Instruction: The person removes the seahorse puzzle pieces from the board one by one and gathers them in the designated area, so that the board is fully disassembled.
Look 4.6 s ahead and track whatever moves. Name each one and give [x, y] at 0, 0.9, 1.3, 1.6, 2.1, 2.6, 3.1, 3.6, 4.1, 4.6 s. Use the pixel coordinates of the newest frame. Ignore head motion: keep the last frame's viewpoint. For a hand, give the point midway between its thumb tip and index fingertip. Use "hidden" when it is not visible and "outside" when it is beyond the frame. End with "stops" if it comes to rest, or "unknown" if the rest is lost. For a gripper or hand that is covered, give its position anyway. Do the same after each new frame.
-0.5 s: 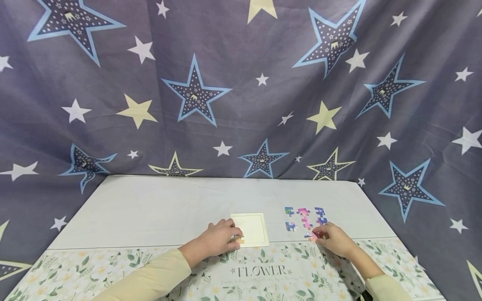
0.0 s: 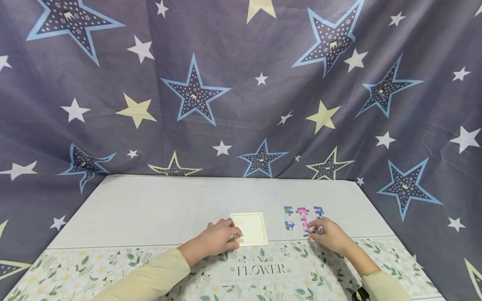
blue and orange puzzle piece: [239, 239] [239, 239] [239, 239] [239, 239] [238, 237] [237, 237] [236, 235] [235, 235] [245, 234] [263, 233]
right hand: [302, 230] [262, 229] [247, 232] [238, 234] [236, 236] [236, 237] [235, 235] [234, 234] [244, 232] [262, 231]

